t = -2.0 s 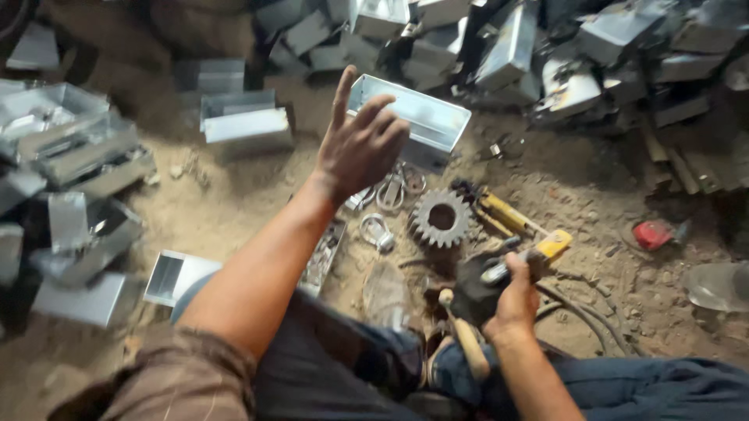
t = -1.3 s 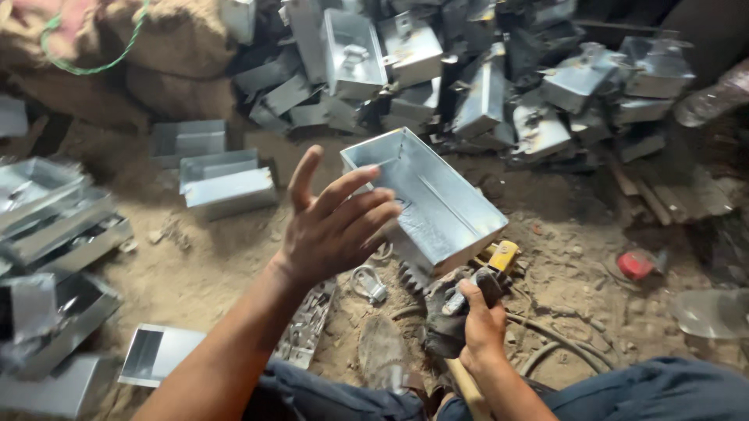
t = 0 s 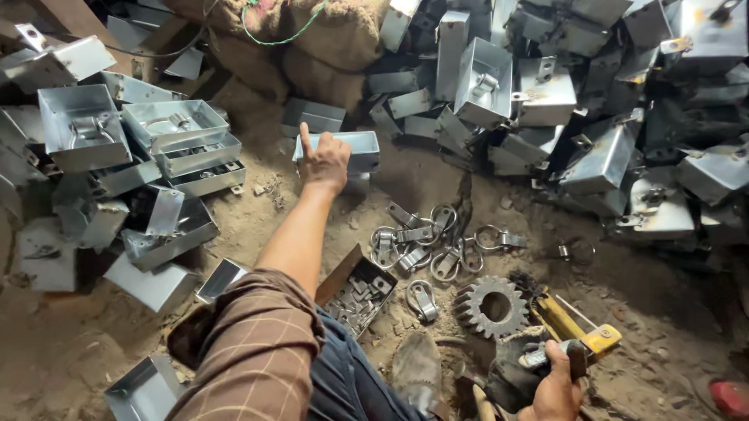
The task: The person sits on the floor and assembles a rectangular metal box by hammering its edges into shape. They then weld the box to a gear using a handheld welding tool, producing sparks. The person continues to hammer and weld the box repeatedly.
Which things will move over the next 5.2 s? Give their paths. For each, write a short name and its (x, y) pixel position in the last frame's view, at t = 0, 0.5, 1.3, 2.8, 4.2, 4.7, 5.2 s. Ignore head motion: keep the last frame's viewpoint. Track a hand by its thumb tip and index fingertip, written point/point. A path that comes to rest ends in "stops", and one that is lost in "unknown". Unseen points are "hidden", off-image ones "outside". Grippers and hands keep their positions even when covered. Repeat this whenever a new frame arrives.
plain rectangular metal box: (222, 281) (222, 281) (222, 281) (256, 325) (467, 283) (465, 283) (508, 296)
yellow-tipped welding electrode holder: (559, 354) (565, 349) (546, 343) hidden outside (654, 420) (654, 420)
wooden-handled hammer: (482, 401) (482, 401) (482, 401) (482, 401) (482, 401) (482, 401) outside
left hand: (342, 158)/(346, 155) (339, 157)/(341, 152) (219, 336)/(213, 318) (231, 307)/(242, 298) (521, 290)/(523, 287) (518, 298)/(522, 292) (500, 286)/(518, 282)
right hand: (553, 346)/(553, 340) (554, 342)/(556, 337) (559, 324)/(558, 326) (541, 315)/(544, 322) (672, 416)/(701, 413) (578, 390)/(583, 366) (487, 417)/(497, 393)

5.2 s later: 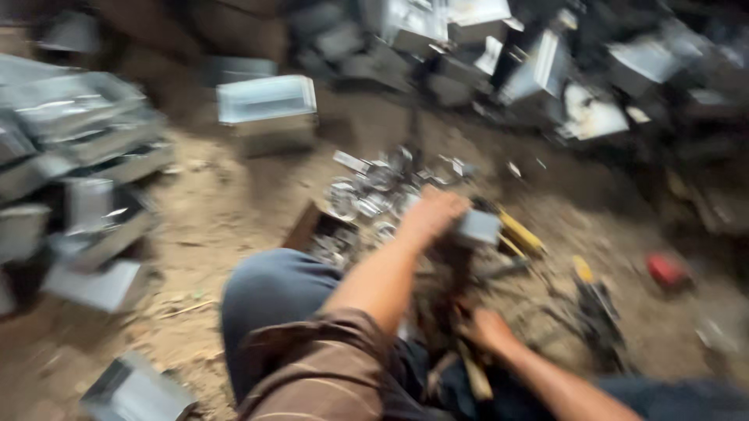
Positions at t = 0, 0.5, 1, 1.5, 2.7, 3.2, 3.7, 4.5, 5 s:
plain rectangular metal box: (462, 222) (453, 221) (445, 219) (445, 218) (431, 221) (448, 224) (452, 211) (448, 224) (448, 221)
wooden-handled hammer: (468, 349) (482, 313) (621, 250) (519, 259) (535, 291) (531, 269) (538, 279) (523, 259) (532, 242)
left hand: (452, 214)/(467, 206) (436, 235)/(456, 205) (442, 242)/(453, 203) (446, 215)/(453, 206) (440, 240)/(442, 243) (455, 209)/(456, 193) (444, 203)/(462, 187) (451, 216)/(455, 208) (452, 218)/(454, 212)
right hand: (457, 328)/(460, 305) (469, 309)/(468, 306) (599, 257)/(576, 250) (506, 259)/(498, 280) (514, 262)/(504, 281) (508, 256)/(498, 276) (516, 259)/(505, 280) (507, 249)/(495, 274) (527, 240)/(506, 266)

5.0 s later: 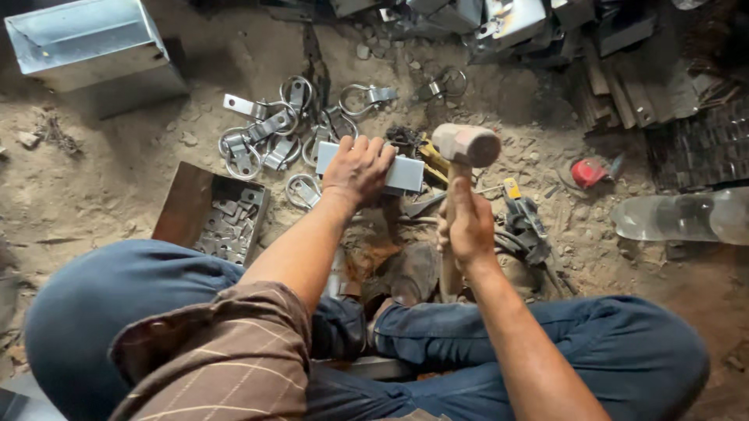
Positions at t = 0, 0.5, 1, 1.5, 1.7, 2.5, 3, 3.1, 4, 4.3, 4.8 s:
plain rectangular metal box: (377, 171) (375, 166) (401, 166) (396, 181) (396, 185) (417, 203) (414, 236) (414, 244) (393, 146) (395, 147) (386, 148)
wooden-handled hammer: (459, 199) (460, 213) (472, 216) (427, 222) (427, 226) (481, 217) (472, 215) (470, 217) (429, 236) (411, 234) (440, 228)
left hand: (380, 167)/(382, 159) (375, 156)/(378, 148) (376, 169)/(373, 150) (382, 174)/(374, 162) (378, 170)/(376, 161) (405, 197)/(395, 200) (442, 209)/(440, 190) (437, 219)/(426, 211) (357, 145)/(361, 140) (356, 148)/(361, 141) (352, 149)/(354, 143)
right hand: (461, 182)/(443, 212) (464, 189)/(446, 220) (472, 200)/(459, 228) (422, 212)/(420, 239) (420, 210)/(420, 238) (443, 220)/(460, 215) (438, 224)/(451, 223) (436, 231)/(448, 225) (430, 217)/(419, 242) (406, 213)/(410, 244) (438, 209)/(427, 234)

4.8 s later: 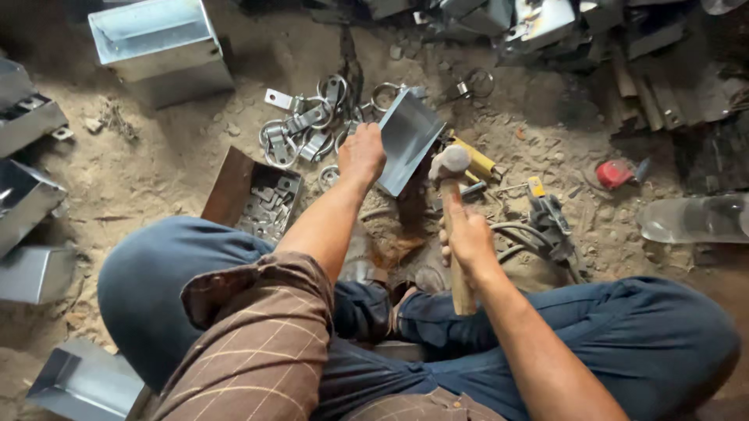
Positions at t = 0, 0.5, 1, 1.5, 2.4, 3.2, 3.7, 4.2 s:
plain rectangular metal box: (404, 141) (404, 140) (401, 141) (390, 134) (403, 146) (412, 146) (415, 154) (398, 186)
wooden-handled hammer: (454, 218) (437, 220) (450, 209) (469, 207) (473, 187) (437, 163) (446, 176) (480, 189)
left hand: (371, 142)/(373, 136) (373, 141)/(373, 133) (371, 148)/(369, 137) (417, 172)/(416, 166) (368, 148)/(370, 138) (378, 154)/(378, 136) (382, 152)/(384, 143) (393, 156)/(394, 153)
right hand: (452, 199)/(441, 223) (432, 210)/(431, 235) (449, 191)/(437, 217) (477, 181)/(456, 208) (479, 167)/(461, 198) (432, 161)/(434, 192) (443, 171)/(443, 198) (444, 189)/(461, 194)

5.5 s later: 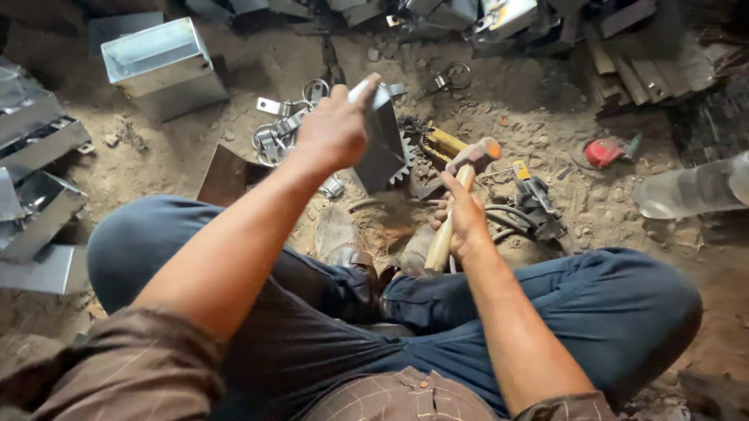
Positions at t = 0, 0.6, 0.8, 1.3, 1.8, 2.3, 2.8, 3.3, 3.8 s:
plain rectangular metal box: (374, 138) (371, 151) (380, 140) (387, 135) (388, 130) (390, 133) (393, 150) (371, 125) (385, 133)
wooden-handled hammer: (459, 196) (406, 230) (399, 214) (395, 211) (391, 209) (388, 211) (394, 219) (451, 191) (452, 158)
left hand: (350, 125)/(369, 76) (404, 138)/(390, 103) (404, 137)/(397, 104) (398, 148)/(404, 111) (398, 146)/(402, 110) (397, 150)/(403, 115) (406, 166)/(400, 119) (335, 91)/(342, 65) (337, 103)/(359, 67)
right hand: (445, 173)/(447, 193) (394, 214)/(403, 242) (391, 199)/(396, 209) (380, 185)/(386, 204) (380, 194)/(384, 209) (382, 188)/(385, 200) (381, 201)/(386, 205) (424, 175)/(432, 184) (439, 152)/(433, 147)

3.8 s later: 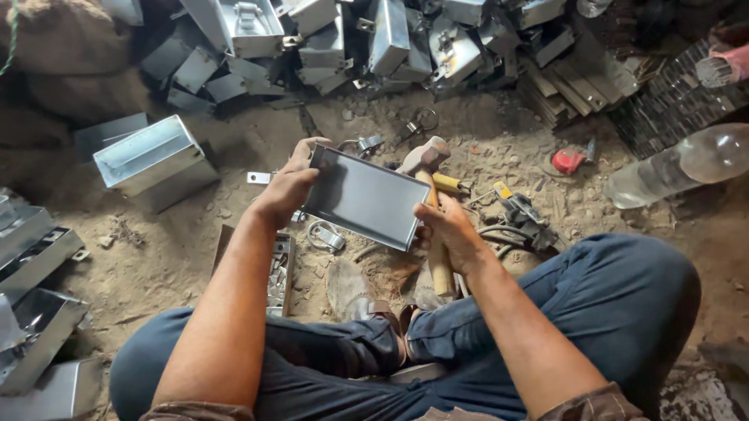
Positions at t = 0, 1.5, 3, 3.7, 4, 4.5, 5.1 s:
plain rectangular metal box: (365, 198) (349, 200) (336, 208) (359, 195) (361, 212) (334, 216) (344, 232)
wooden-handled hammer: (431, 208) (389, 260) (406, 253) (424, 192) (417, 198) (416, 206) (404, 226)
left hand: (316, 180)/(331, 144) (355, 177)/(354, 164) (321, 186)/(320, 169) (324, 173)/(342, 154) (350, 199)/(363, 167) (334, 201)/(342, 191) (342, 205)/(344, 205)
right hand: (417, 208)/(412, 200) (377, 253)/(387, 247) (392, 239)/(399, 251) (406, 194)/(412, 187) (393, 210)/(405, 194) (394, 202)/(405, 201) (393, 228)/(393, 214)

